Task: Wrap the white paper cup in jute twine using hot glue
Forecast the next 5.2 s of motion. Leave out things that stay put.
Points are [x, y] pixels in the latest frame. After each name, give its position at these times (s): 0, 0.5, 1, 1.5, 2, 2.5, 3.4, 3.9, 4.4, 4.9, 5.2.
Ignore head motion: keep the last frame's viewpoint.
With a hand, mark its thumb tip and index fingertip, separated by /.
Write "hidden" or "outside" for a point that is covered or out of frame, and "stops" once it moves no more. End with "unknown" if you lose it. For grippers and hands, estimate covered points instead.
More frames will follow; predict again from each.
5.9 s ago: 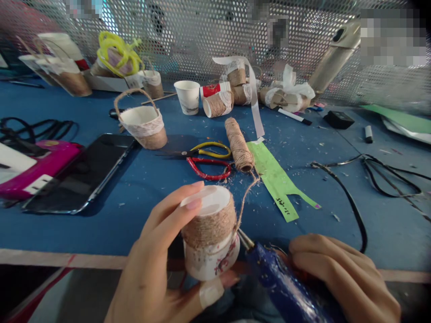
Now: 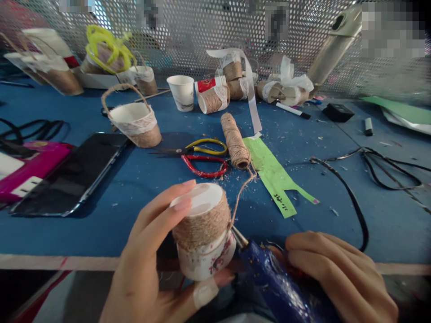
left hand: [209, 265]/[178, 205] [214, 265]/[182, 206] [212, 265]/[181, 206] [214, 267]/[181, 205] [214, 265]/[185, 203] [213, 267]/[184, 206] [215, 269]/[180, 212] [214, 263]/[183, 208] [214, 262]/[183, 207] [215, 265]/[183, 216] [214, 268]/[179, 218]
right hand: [270, 254]/[287, 277] [271, 255]/[288, 278] [271, 255]/[288, 279] [272, 254]/[289, 279] [273, 253]/[287, 279] [273, 251]/[290, 280] [276, 246]/[289, 275] [309, 269]/[290, 277] [274, 250]/[287, 277] stops

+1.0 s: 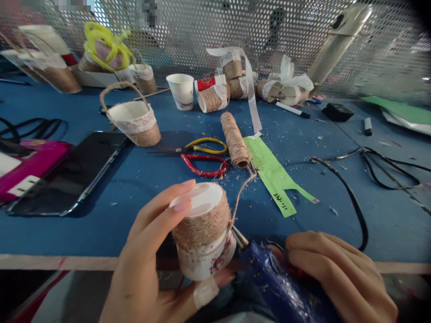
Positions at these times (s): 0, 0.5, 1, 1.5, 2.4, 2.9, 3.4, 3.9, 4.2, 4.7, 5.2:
left hand: [212, 265]/[181, 206] [214, 266]/[181, 205] [214, 265]/[184, 202] [212, 266]/[184, 205] [214, 268]/[180, 211] [214, 263]/[183, 208] [214, 262]/[183, 207] [215, 265]/[183, 215] [213, 268]/[178, 218] stops
right hand: [271, 254]/[288, 278] [272, 253]/[289, 278] [273, 253]/[287, 278] [273, 250]/[290, 279] [276, 245]/[289, 275] [309, 268]/[290, 277] [274, 249]/[287, 277] [275, 248]/[288, 277] [276, 249]/[287, 276] [272, 251]/[287, 276] [306, 269]/[289, 279]

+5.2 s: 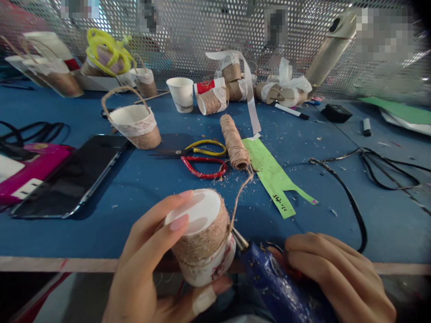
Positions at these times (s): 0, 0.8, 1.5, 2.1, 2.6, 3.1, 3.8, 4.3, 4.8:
left hand: [215, 269]/[176, 222] [215, 268]/[177, 223] [214, 266]/[183, 218] [212, 267]/[178, 221] [215, 268]/[179, 222] [215, 267]/[179, 223] [217, 267]/[176, 226] [214, 265]/[172, 234] [216, 264]/[176, 236]

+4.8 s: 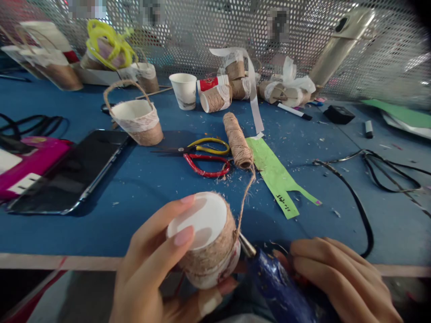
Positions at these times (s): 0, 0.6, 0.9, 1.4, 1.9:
left hand: [218, 264]/[181, 235] [217, 262]/[185, 230] [218, 262]/[188, 227] [215, 263]/[184, 229] [214, 259]/[185, 225]
right hand: [287, 256]/[291, 282] [293, 260]/[290, 278] [334, 286]/[290, 277] [299, 263]/[290, 276] [318, 279]/[289, 277]

